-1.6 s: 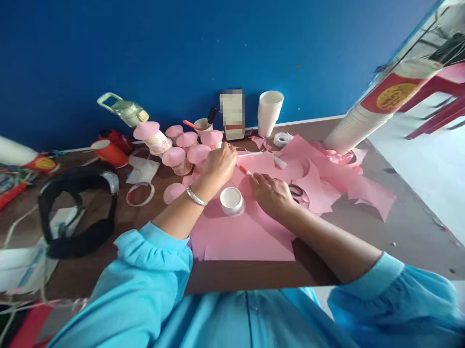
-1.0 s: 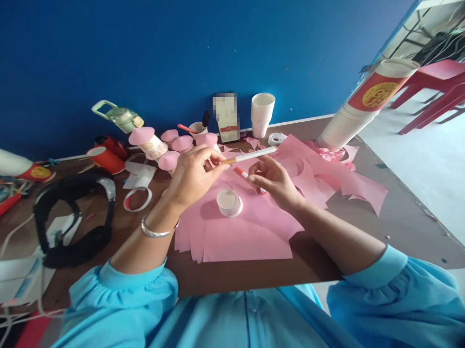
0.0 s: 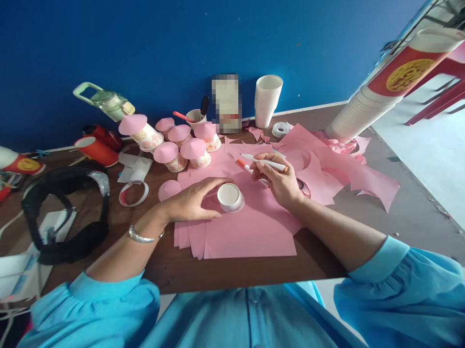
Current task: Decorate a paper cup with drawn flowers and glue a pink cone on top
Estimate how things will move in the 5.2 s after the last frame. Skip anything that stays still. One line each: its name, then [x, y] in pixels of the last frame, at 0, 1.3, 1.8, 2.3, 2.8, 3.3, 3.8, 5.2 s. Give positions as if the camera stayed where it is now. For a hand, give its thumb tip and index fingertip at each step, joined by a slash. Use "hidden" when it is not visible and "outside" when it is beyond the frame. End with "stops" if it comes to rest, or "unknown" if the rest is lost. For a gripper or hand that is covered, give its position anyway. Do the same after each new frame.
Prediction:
white paper cup with drawn flowers: [230, 197] [227, 174] [226, 176] [226, 176] [223, 175] [222, 175] [226, 177] [228, 178]
white marker with orange end: [264, 161] [257, 175] [252, 180] [251, 182] [263, 192] [267, 211] stops
left hand: [224, 214]/[234, 180] [222, 174]/[237, 172] [238, 193]/[239, 173] [230, 197]/[238, 171] [231, 195]/[234, 174] [232, 195]/[235, 183] [237, 198]/[236, 164] [236, 201]/[236, 168]
right hand: [258, 161]/[257, 160] [238, 192]/[246, 178] [238, 192]/[244, 184] [237, 193]/[239, 185] [259, 208]/[245, 174] [248, 203]/[243, 201] [248, 198]/[243, 203] [246, 199]/[240, 203]

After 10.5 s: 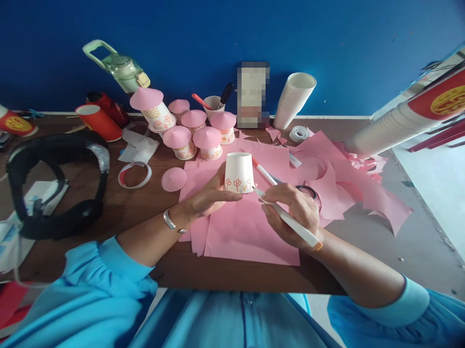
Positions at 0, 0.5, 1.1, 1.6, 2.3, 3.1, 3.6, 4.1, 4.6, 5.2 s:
left hand: [246, 198]/[251, 167] [252, 201]/[257, 175] [252, 198]/[254, 186] [249, 198]/[251, 190] [251, 199]/[254, 189] [250, 203]/[257, 188] [249, 203]/[256, 193] [248, 202]/[254, 196] [251, 203]/[259, 187] [250, 201]/[259, 181]
right hand: [266, 202]/[263, 203] [257, 207]/[254, 204] [260, 207]/[258, 207] [265, 203]/[260, 206] stops

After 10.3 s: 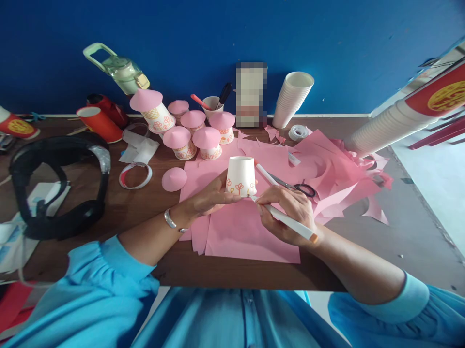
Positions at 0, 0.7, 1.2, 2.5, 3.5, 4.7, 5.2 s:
left hand: [249, 197]/[255, 181] [249, 199]/[259, 173] [249, 200]/[258, 171] [252, 200]/[256, 180] [252, 199]/[262, 181] [251, 199]/[258, 175] [249, 199]/[257, 175]
right hand: [263, 201]/[259, 207] [263, 201]/[258, 205] [262, 203]/[258, 208] [263, 202]/[260, 197] [259, 202]/[258, 206] [263, 201]/[258, 204] [261, 203]/[257, 208]

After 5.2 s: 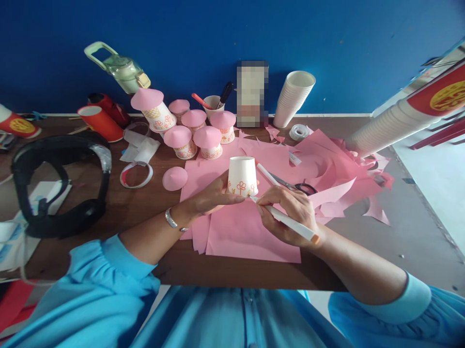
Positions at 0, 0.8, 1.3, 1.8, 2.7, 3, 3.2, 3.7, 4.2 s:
left hand: [250, 199]/[257, 174] [251, 200]/[258, 172] [252, 202]/[258, 175] [249, 200]/[257, 175] [255, 200]/[255, 187] [252, 201]/[257, 183] [251, 202]/[258, 177] [251, 202]/[259, 180] [251, 202]/[255, 187]

